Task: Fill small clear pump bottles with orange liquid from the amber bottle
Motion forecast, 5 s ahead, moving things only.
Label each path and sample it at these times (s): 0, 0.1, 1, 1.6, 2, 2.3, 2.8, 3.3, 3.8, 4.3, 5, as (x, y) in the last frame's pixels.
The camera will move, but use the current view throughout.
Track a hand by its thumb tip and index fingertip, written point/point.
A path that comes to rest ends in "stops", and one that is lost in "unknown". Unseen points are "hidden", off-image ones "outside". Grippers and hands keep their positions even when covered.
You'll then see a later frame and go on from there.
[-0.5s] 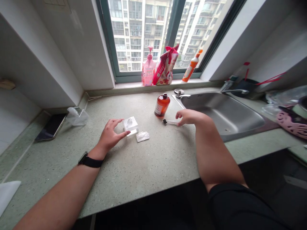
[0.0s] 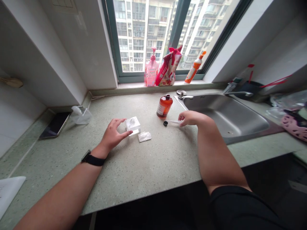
white pump head with tube: (177, 122) (177, 120) (145, 109) (137, 114) (133, 116) (133, 118) (132, 118) (133, 119) stops
right hand: (181, 127)/(179, 123) (180, 126)/(180, 122) (146, 111)/(148, 108) (137, 119)/(137, 116) (131, 121)/(131, 115) (132, 124)/(131, 119) (132, 124)/(131, 121) (132, 125)/(132, 121) (136, 122)/(135, 122) (138, 124)/(134, 121) (131, 126)/(131, 121)

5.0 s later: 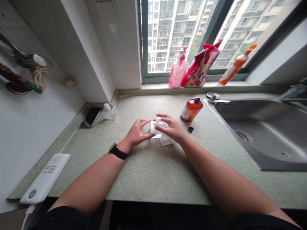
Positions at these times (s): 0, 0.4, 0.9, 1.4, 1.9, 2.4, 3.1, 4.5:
clear square bottle: (155, 130) (156, 130) (155, 130) (156, 130) (156, 130) (155, 129) (155, 129) (207, 116)
white pump head with tube: (158, 121) (159, 120) (158, 121) (158, 121) (158, 121) (158, 120) (157, 120) (214, 106)
left hand: (155, 135)/(152, 121) (156, 135)/(153, 121) (155, 135)/(152, 121) (156, 135)/(152, 121) (155, 135)/(152, 121) (155, 135)/(152, 122) (156, 134)/(150, 123) (149, 124)/(150, 124)
right hand: (154, 127)/(154, 122) (156, 126)/(157, 121) (159, 128)/(159, 124) (153, 127)/(152, 122) (157, 127)/(157, 124) (155, 126)/(155, 123) (153, 125)/(154, 123) (209, 108)/(208, 107)

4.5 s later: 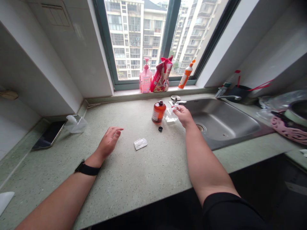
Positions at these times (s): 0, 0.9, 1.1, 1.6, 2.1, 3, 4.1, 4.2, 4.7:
clear square bottle: (77, 126) (77, 126) (77, 126) (77, 126) (75, 127) (121, 134) stops
white pump head with tube: (71, 119) (71, 119) (71, 119) (71, 119) (72, 120) (127, 131) (129, 129) stops
left hand: (120, 131)/(124, 131) (122, 132)/(124, 132) (123, 134)/(124, 132) (115, 129)/(114, 125) (83, 126)/(62, 122) (128, 141)/(120, 125) (129, 141)/(122, 126) stops
right hand: (172, 109)/(172, 108) (186, 105)/(188, 96) (178, 104)/(176, 100) (133, 130)/(131, 131) (134, 133)/(131, 135) (129, 133)/(129, 125) (128, 134)/(127, 128) (126, 137)/(126, 128) (126, 137)/(126, 129)

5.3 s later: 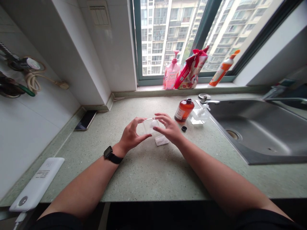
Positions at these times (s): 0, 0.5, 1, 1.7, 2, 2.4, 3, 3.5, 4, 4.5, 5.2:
white pump head with tube: (154, 124) (153, 124) (153, 123) (159, 120) (160, 122) (189, 120) (201, 132) (198, 132) (196, 132) stops
amber bottle with label: (184, 111) (184, 111) (184, 111) (184, 111) (184, 111) (184, 111) (184, 111) (184, 111) (184, 111) (179, 109) (163, 113)
left hand: (152, 136)/(145, 121) (152, 136)/(145, 121) (152, 135)/(144, 120) (147, 132)/(143, 118) (146, 131)/(141, 118) (148, 133)/(140, 117) (148, 132)/(140, 118) (148, 132)/(140, 117) (146, 131)/(140, 118) (146, 131)/(140, 118) (146, 133)/(141, 119)
right hand: (153, 128)/(152, 121) (152, 127)/(153, 121) (153, 126)/(155, 122) (158, 123)/(158, 116) (161, 125)/(159, 121) (183, 120)/(182, 115) (199, 135)/(199, 131) (197, 135)/(198, 131) (197, 116)/(204, 107) (174, 110)/(184, 100) (159, 120)/(163, 112)

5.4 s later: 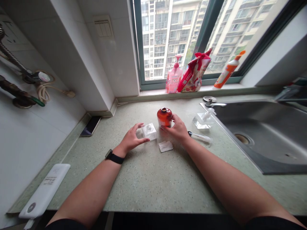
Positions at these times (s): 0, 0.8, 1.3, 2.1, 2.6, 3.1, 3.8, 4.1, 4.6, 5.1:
right hand: (161, 126)/(166, 117) (169, 124)/(168, 112) (171, 124)/(166, 112) (171, 124)/(165, 113) stops

